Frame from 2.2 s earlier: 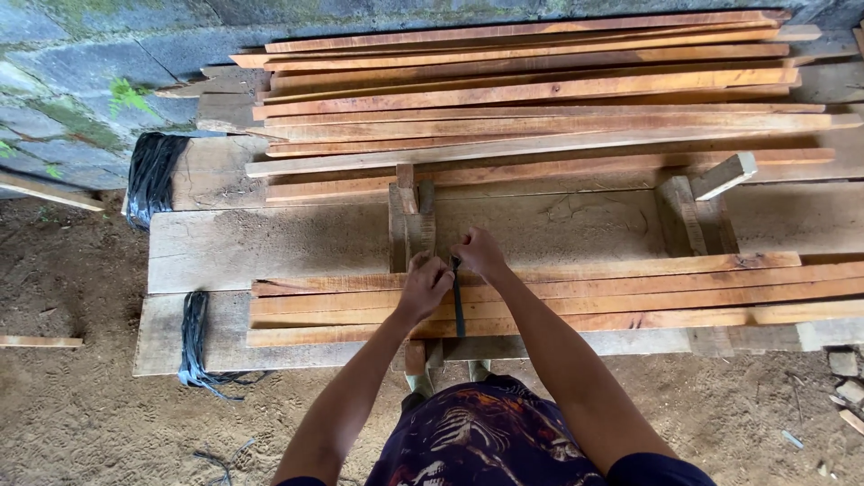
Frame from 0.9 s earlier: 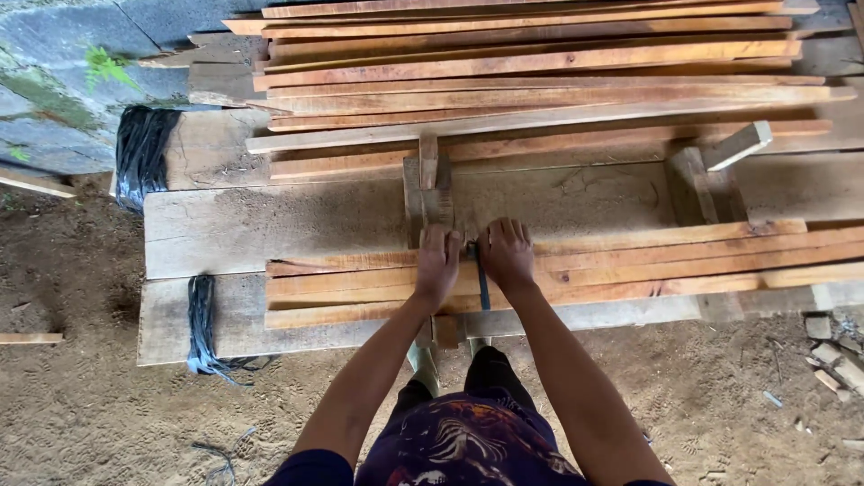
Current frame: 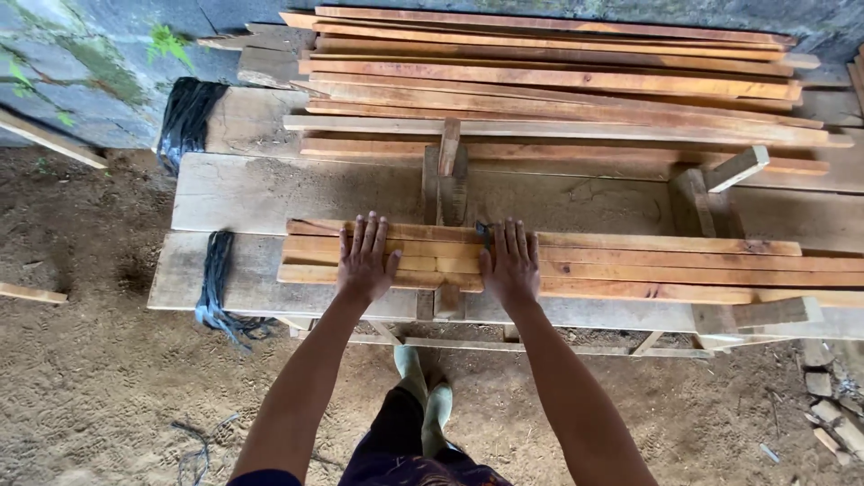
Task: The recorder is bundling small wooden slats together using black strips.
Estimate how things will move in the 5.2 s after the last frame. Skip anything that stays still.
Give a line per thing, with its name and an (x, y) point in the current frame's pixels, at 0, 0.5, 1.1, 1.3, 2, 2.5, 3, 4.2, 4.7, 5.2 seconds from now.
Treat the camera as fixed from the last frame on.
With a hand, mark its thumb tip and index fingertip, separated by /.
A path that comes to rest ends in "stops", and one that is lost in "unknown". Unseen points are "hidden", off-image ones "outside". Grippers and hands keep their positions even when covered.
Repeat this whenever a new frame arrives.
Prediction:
bundle of wooden slats: (594, 266) (598, 258) (592, 261) (592, 258) (583, 253) (579, 256) (574, 264) stops
black tying strip: (483, 236) (498, 223) (496, 248) stops
black tying strip: hidden hidden hidden hidden hidden (236, 258) (242, 240) (554, 350) (610, 283) (624, 272)
left hand: (398, 252)/(384, 219) (394, 267)/(395, 234) (364, 276)/(364, 237) (363, 281)/(362, 235) (243, 250)/(234, 255) (228, 238)/(236, 241) (246, 239)/(245, 235) (461, 300)/(464, 296) (612, 276)/(611, 270) (587, 252)/(589, 251)
right hand: (482, 250)/(499, 221) (463, 242)/(505, 230) (425, 249)/(448, 224) (412, 242)/(441, 228) (416, 238)/(442, 227) (416, 234)/(442, 216) (404, 249)/(413, 233) (644, 405)/(642, 419) (608, 306)/(607, 283) (663, 293)/(655, 299)

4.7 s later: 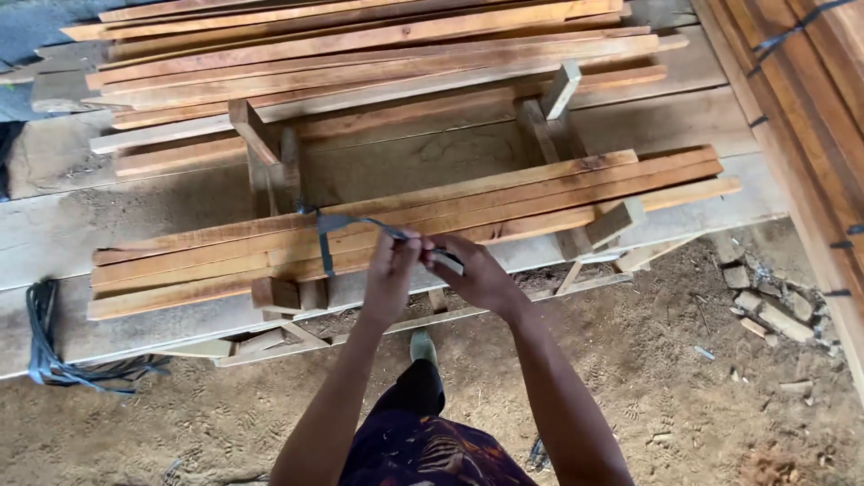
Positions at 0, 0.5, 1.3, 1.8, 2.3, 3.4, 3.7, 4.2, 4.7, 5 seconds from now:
black tying strip: (421, 246) (447, 229) (514, 164) (515, 165) (523, 161) (511, 172) (498, 158) (503, 167) (503, 164) (520, 159)
left hand: (417, 239)/(418, 233) (411, 219)/(414, 218) (537, 260)/(527, 200) (533, 256)/(519, 202) (533, 259)/(519, 206) (511, 266)/(505, 261) (518, 238)/(513, 234) (521, 227)/(518, 224) (517, 241)/(516, 237) (524, 245)/(525, 231)
right hand: (428, 269)/(421, 246) (483, 241)/(481, 249) (516, 172)/(524, 182) (518, 173)/(525, 187) (531, 165)/(522, 153) (524, 179)/(536, 184) (518, 173)/(529, 178) (515, 167)/(526, 176) (506, 162)/(509, 165) (515, 153)/(518, 151)

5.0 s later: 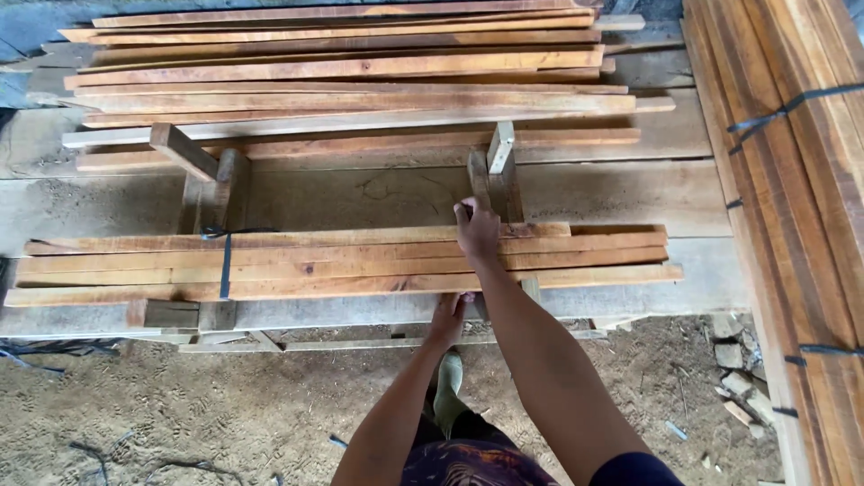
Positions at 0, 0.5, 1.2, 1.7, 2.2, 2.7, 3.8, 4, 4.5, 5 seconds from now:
black tying strip: (468, 212) (478, 293) (491, 259) (493, 262) (482, 280) (483, 273) (489, 268) (492, 268) (493, 259) (494, 256)
left hand: (466, 298)/(471, 284) (457, 342)/(471, 335) (475, 297)/(476, 298) (485, 218)/(486, 231) (472, 228)/(484, 216) (486, 232)/(488, 230) (488, 239)/(489, 240) (488, 240)/(489, 243) (499, 217)/(489, 218) (485, 228)/(491, 222)
right hand: (457, 207)/(463, 205) (480, 303)/(469, 301) (503, 244)/(498, 267) (499, 230)/(504, 244) (504, 225)/(498, 219) (501, 218)/(493, 223) (512, 222)/(518, 235) (502, 225)/(502, 230) (502, 233)/(494, 222) (509, 208)/(515, 229)

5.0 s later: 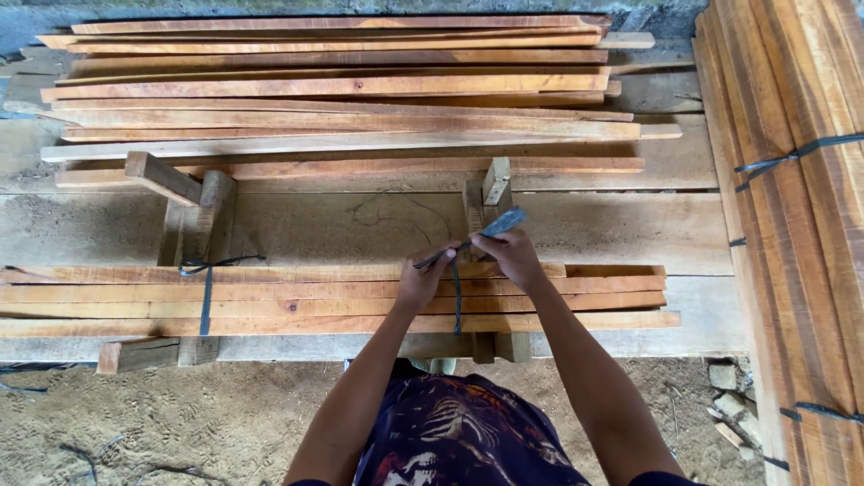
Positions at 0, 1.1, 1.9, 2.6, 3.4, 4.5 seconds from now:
left hand: (448, 248)/(456, 242) (455, 255)/(452, 248) (462, 260)/(461, 249) (457, 257)/(457, 251) (443, 218)/(458, 233) (454, 264)/(467, 274)
right hand: (473, 230)/(480, 251) (459, 259)/(458, 247) (467, 214)/(478, 225) (462, 247)/(468, 248) (476, 194)/(471, 205) (427, 215)/(441, 231)

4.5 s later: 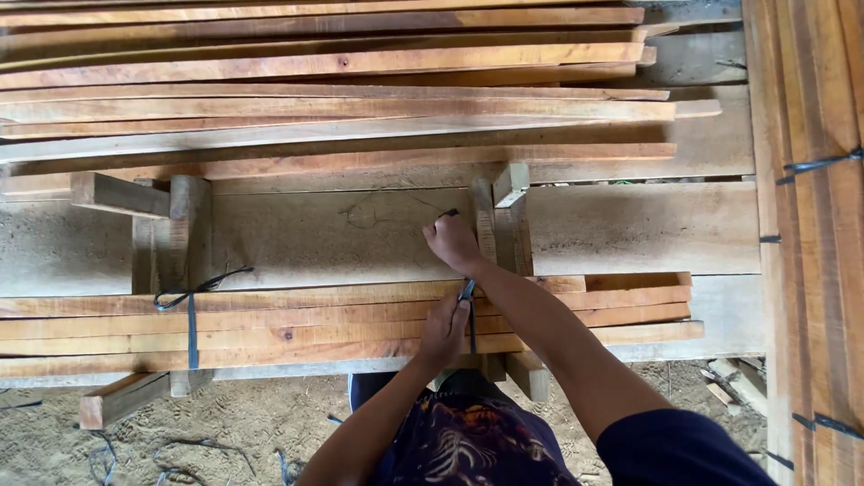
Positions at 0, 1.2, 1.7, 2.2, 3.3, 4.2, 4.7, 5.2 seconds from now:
black tying strip: (468, 292) (473, 287) (467, 287) (468, 309) (465, 294) (456, 297) (469, 298) (476, 324)
left hand: (461, 298)/(475, 305) (466, 294)/(476, 311) (462, 299)/(473, 316) (451, 284)/(454, 302) (457, 293)/(463, 312) (445, 297)/(455, 321) (462, 297)/(465, 324) (456, 271)/(456, 287)
right hand: (428, 225)/(444, 245) (482, 212)/(481, 226) (441, 232)/(444, 234) (451, 230)/(456, 250) (432, 240)/(444, 252) (422, 248)/(435, 266) (445, 231)/(456, 252) (494, 305)/(485, 310)

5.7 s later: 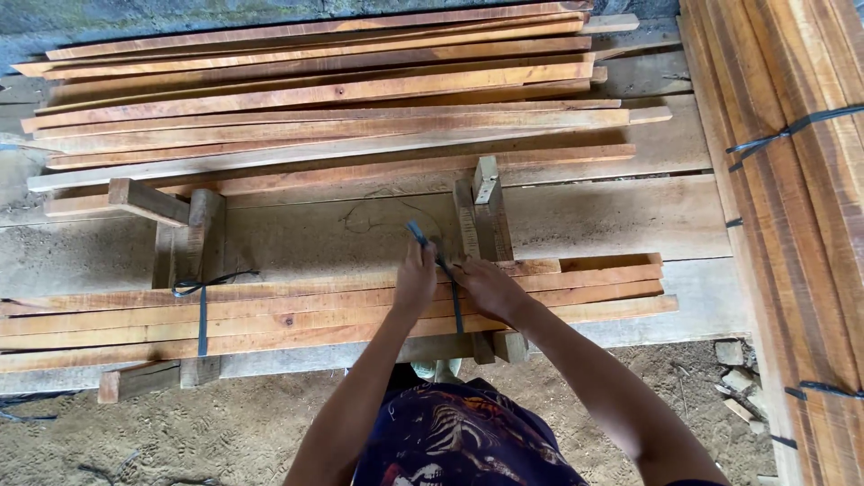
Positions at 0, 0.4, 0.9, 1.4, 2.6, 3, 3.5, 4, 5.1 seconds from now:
left hand: (433, 254)/(435, 262) (441, 266)/(442, 270) (438, 261)/(442, 264) (461, 258)/(457, 257) (457, 270)/(452, 263) (452, 275)/(443, 270) (452, 273)/(431, 276) (452, 270)/(433, 273) (454, 271)/(450, 269)
right hand: (461, 281)/(451, 271) (463, 286)/(461, 286) (458, 290)/(449, 271) (486, 281)/(482, 265) (462, 273)/(455, 261) (459, 271)/(451, 259) (455, 268)/(452, 262) (449, 261)/(457, 268) (458, 262)/(457, 262)

